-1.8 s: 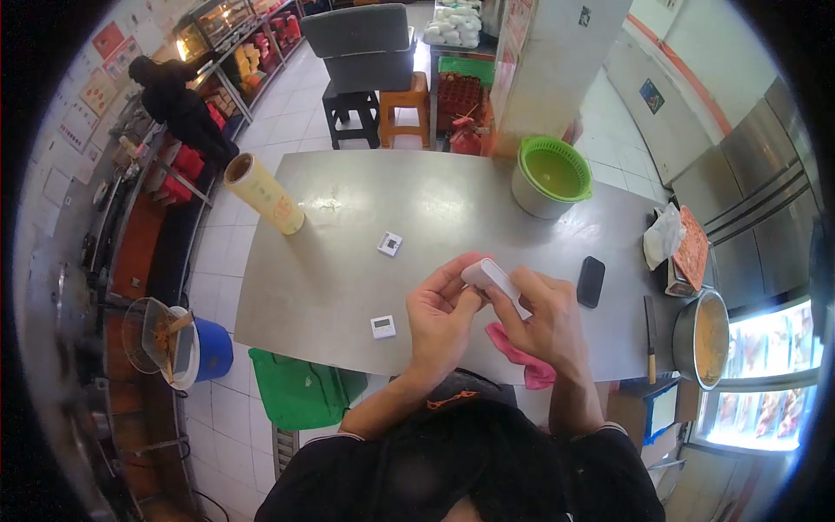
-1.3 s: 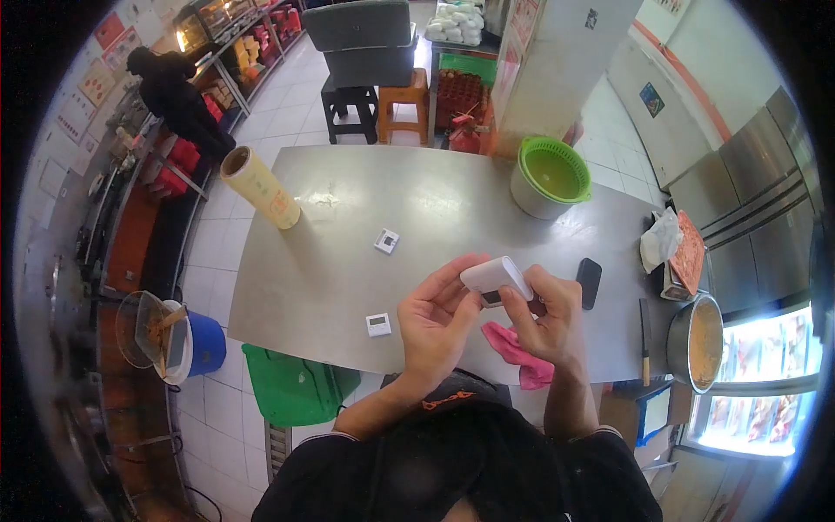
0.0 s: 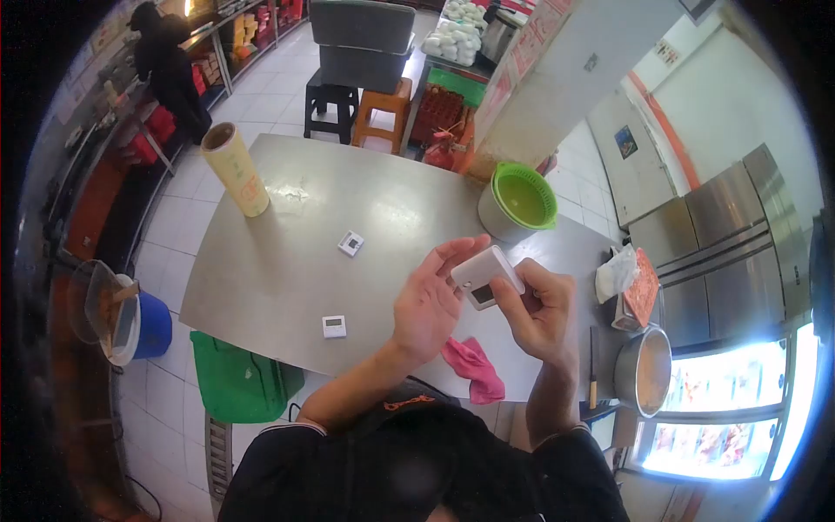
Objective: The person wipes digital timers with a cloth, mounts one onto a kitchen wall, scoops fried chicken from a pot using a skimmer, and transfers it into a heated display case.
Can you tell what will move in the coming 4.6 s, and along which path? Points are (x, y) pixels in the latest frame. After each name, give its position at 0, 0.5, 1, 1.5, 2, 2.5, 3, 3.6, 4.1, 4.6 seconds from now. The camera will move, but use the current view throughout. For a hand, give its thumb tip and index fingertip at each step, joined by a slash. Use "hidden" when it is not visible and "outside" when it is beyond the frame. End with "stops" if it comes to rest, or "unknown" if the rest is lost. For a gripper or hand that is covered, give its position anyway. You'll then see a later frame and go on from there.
white digital timer: (487, 277) (487, 281) (487, 284) (485, 288) (486, 292) (484, 295) (484, 301) (492, 291) stops
left hand: (418, 251)/(468, 236) (446, 300)/(444, 264) (452, 304)/(464, 288) (452, 310)/(460, 296) (453, 302)/(456, 290) (460, 297)/(452, 287) (458, 304)/(447, 290) (453, 308)/(442, 296) (456, 313)/(443, 261) (453, 305)/(457, 265)
right hand: (497, 283)/(513, 299) (498, 279)/(498, 296) (495, 284)/(502, 305) (491, 290)/(504, 309) (482, 303)/(499, 314) (478, 312)/(491, 328) (475, 316)/(489, 312) (505, 305)/(491, 303) (513, 299)/(492, 296) (500, 305)/(493, 304)

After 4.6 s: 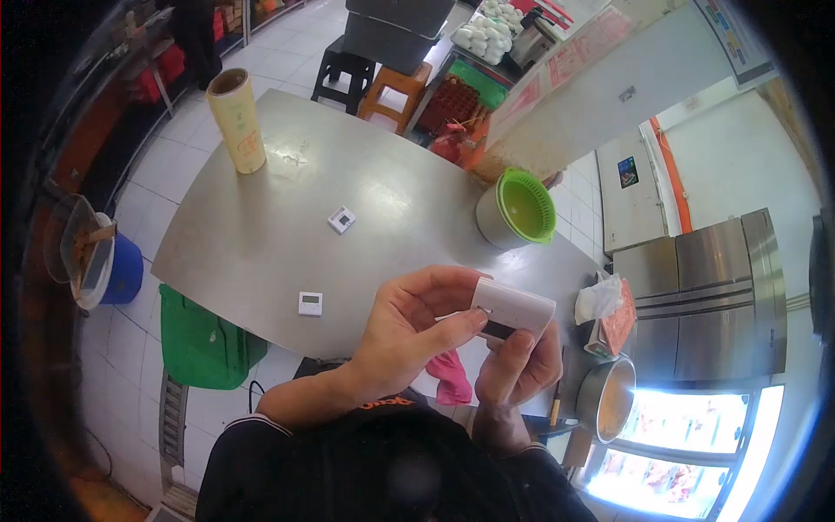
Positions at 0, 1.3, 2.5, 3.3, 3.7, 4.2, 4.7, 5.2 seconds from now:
white digital timer: (511, 312) (491, 296) (485, 293) (488, 290) (537, 266) (531, 291) (549, 361) (530, 310)
left hand: (473, 321)/(482, 277) (462, 301)/(475, 263) (460, 291)/(475, 259) (464, 288)/(478, 259) (511, 287)/(510, 232) (508, 305)/(507, 249) (399, 240)/(453, 242) (495, 239)/(550, 255)
right hand: (519, 328)/(506, 323) (506, 312)/(495, 321) (501, 305)/(487, 319) (504, 302)/(489, 315) (544, 276)/(527, 250) (541, 293)/(552, 256) (536, 370)/(539, 346) (528, 320)/(538, 304)

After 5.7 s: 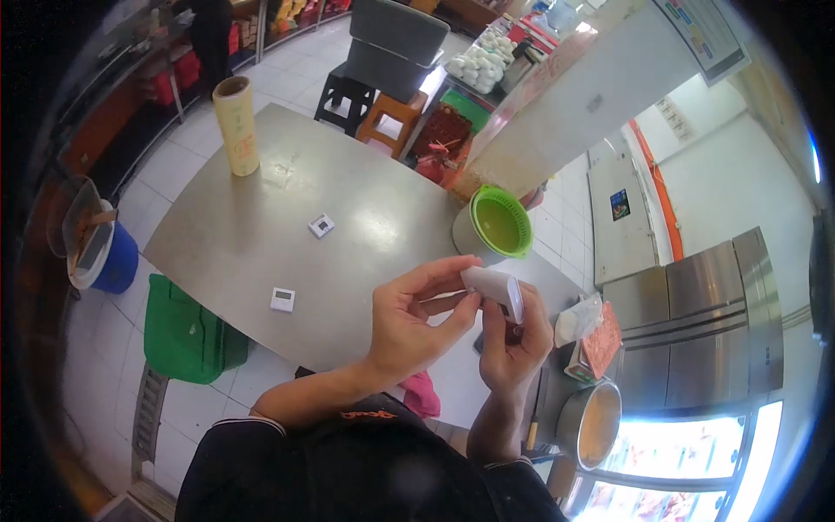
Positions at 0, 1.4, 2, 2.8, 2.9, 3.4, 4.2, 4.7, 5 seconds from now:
white digital timer: (494, 291) (509, 303) (512, 309) (523, 305) (480, 311) (511, 296) (508, 300) (432, 304) (442, 320)
left hand: (472, 302)/(471, 258) (489, 300)/(488, 290) (480, 303)/(482, 290) (424, 199)/(509, 196) (420, 200)/(509, 198) (488, 317)/(491, 270) (486, 302)/(493, 268) (394, 264)/(399, 255) (346, 305)/(348, 303)
right hand: (488, 303)/(500, 283) (497, 308)/(516, 293) (503, 311)/(517, 301) (514, 321)/(524, 301) (507, 316)/(518, 290) (510, 308)/(516, 287) (506, 309)/(516, 285) (436, 310)/(435, 296) (445, 329)/(446, 315)

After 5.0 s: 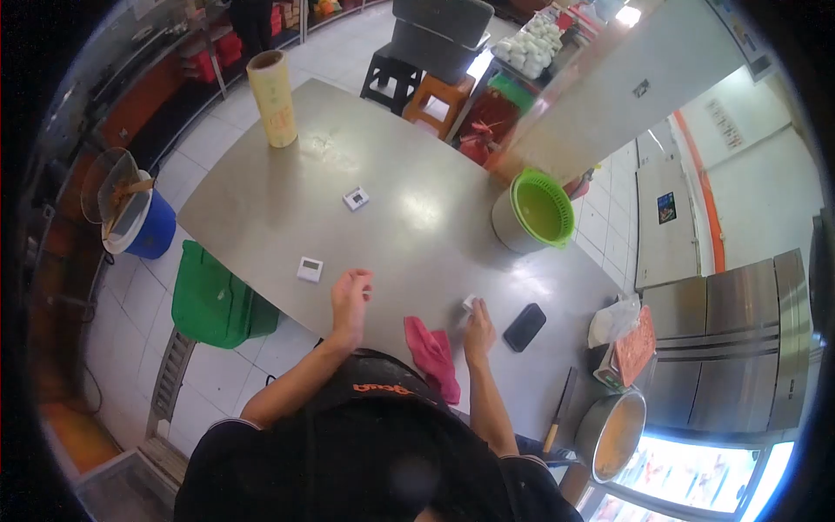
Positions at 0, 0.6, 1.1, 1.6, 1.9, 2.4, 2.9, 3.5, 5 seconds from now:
white digital timer: (471, 304) (480, 277) (479, 284) (475, 283) (484, 281) (489, 292) (457, 320) (507, 295) (476, 290)
left hand: (366, 276)/(369, 275) (442, 294)/(442, 280) (467, 287)/(465, 265) (460, 278)/(460, 260) (468, 282)/(468, 262) (472, 292)/(475, 266) (433, 229)/(488, 232) (465, 272)/(484, 273) (461, 292)/(476, 275)
right hand: (474, 313)/(476, 300) (479, 286)/(484, 277) (480, 295)/(486, 281) (475, 296)/(484, 280) (482, 294)/(492, 277) (492, 310)/(497, 283) (465, 331)/(466, 306) (505, 308)/(519, 291) (466, 302)/(469, 283)

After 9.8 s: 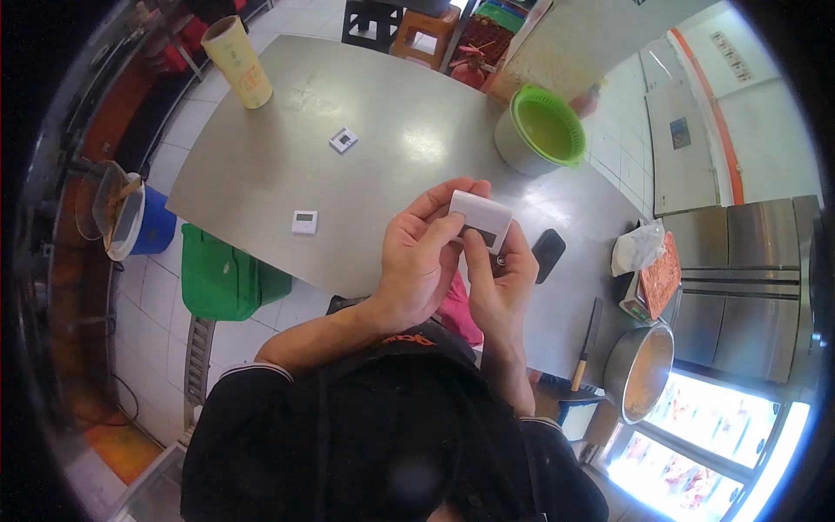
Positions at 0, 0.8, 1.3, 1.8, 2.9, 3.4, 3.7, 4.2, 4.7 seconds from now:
white digital timer: (479, 221) (477, 224) (510, 279) (443, 228) (454, 246) (459, 249) (459, 246) (457, 244) (452, 245)
left hand: (456, 216)/(468, 184) (456, 218)/(470, 190) (399, 183)/(444, 175) (385, 143)/(441, 146) (371, 219)/(457, 206) (393, 240)/(472, 217) (378, 212)/(469, 209) (376, 212)/(466, 207) (371, 211)/(457, 211)
right hand: (470, 235)/(475, 218) (468, 236)/(473, 224) (471, 259)/(487, 228) (579, 283)/(591, 238) (450, 266)/(470, 205) (452, 269)/(465, 231) (462, 269)/(467, 230) (453, 268)/(463, 219) (453, 268)/(458, 222)

